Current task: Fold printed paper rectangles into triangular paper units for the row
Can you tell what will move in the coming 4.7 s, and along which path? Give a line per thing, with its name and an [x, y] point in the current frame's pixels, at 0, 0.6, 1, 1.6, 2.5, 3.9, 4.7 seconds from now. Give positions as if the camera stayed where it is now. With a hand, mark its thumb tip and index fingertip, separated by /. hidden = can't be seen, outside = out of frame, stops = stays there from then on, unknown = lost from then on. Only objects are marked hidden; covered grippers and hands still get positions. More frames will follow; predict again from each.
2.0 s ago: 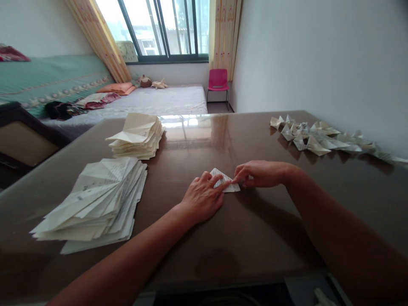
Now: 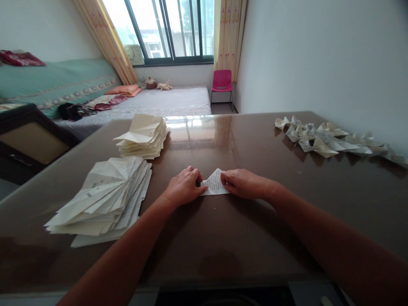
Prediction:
left hand: [206, 188]/[200, 183] [203, 183]/[203, 173] [205, 184]/[210, 175] [208, 190]/[211, 187] [207, 196]/[210, 188] [210, 200]/[210, 189] [207, 182]/[207, 183]
right hand: [225, 186]/[226, 187] [225, 186]/[227, 187] [225, 186]/[227, 187] [225, 186]/[227, 187] [225, 186]/[226, 186] [233, 188]/[228, 187] [236, 181]/[230, 183]

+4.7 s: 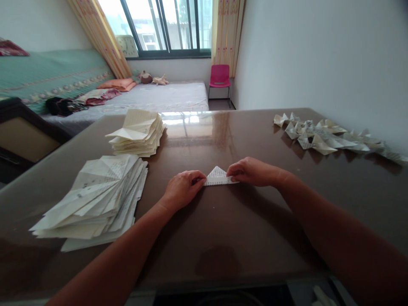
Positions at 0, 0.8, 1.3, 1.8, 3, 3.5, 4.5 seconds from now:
left hand: [205, 180]/[205, 182] [205, 179]/[203, 181] [204, 179]/[202, 180] [209, 180]/[209, 177] [211, 189]/[218, 182] [206, 187]/[213, 179] [204, 192]/[207, 187]
right hand: [235, 179]/[229, 181] [235, 180]/[230, 179] [235, 180]/[235, 180] [236, 180]/[236, 179] [219, 186]/[221, 188] [230, 186]/[236, 187] [230, 186]/[236, 187]

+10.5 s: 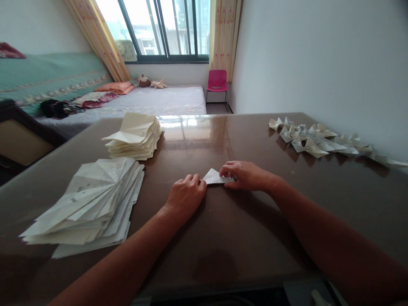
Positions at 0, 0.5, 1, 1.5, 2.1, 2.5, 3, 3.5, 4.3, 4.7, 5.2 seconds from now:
left hand: [201, 187]/[200, 190] [204, 182]/[207, 177] [204, 176]/[206, 177] [207, 177]/[209, 176] [212, 180]/[213, 175] [211, 180]/[213, 175] [212, 181]/[214, 177] [212, 182]/[214, 179] [212, 185]/[217, 182] [205, 184]/[211, 175] [201, 182]/[204, 168]
right hand: [227, 185]/[223, 178] [220, 178]/[220, 178] [220, 162]/[220, 154] [208, 174]/[208, 167] [212, 170]/[204, 170] [212, 170]/[205, 171] [212, 170]/[205, 168] [212, 169]/[205, 169] [212, 169]/[205, 169] [208, 182]/[202, 170] [217, 181]/[205, 158]

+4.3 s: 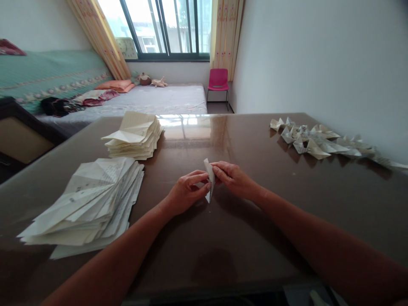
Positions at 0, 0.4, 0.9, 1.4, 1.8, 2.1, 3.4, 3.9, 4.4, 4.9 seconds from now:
folded printed paper: [210, 178] [208, 179] [209, 181] [210, 182] [213, 184] [214, 185] [213, 190] [214, 193] stops
left hand: [212, 186]/[217, 183] [205, 185]/[211, 176] [201, 183]/[205, 169] [200, 183]/[203, 177] [200, 187]/[205, 182] [206, 187]/[209, 187] [206, 185]/[205, 185] [208, 187]/[205, 183] [206, 187]/[206, 181] [205, 189]/[206, 185]
right hand: [213, 170]/[205, 170] [208, 183]/[203, 170] [217, 183]/[205, 159] [218, 181]/[206, 165] [219, 182]/[213, 177] [221, 188]/[214, 181] [216, 188]/[210, 182] [211, 188]/[208, 186] [211, 189]/[207, 187] [214, 194]/[210, 187]

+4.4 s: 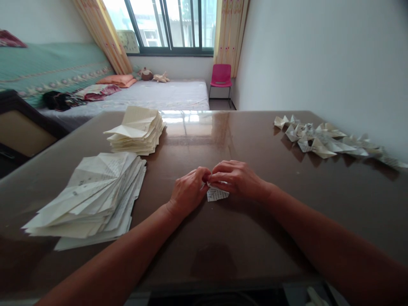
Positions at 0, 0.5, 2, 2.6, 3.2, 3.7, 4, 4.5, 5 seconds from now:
folded printed paper: [216, 190] [217, 190] [224, 187] [220, 184] stops
left hand: [209, 183]/[209, 178] [208, 186]/[208, 182] [219, 198]/[225, 192] [213, 193]/[215, 191] [212, 189]/[212, 189] [209, 183]/[208, 184] [209, 180]/[205, 185] [209, 180]/[206, 179] [207, 186]/[206, 188]
right hand: [214, 186]/[210, 184] [216, 190]/[212, 184] [222, 180]/[216, 178] [232, 184]/[223, 185] [228, 184]/[214, 178] [219, 176]/[221, 180] [217, 174]/[221, 175] [216, 173]/[221, 173] [222, 175]/[217, 161]

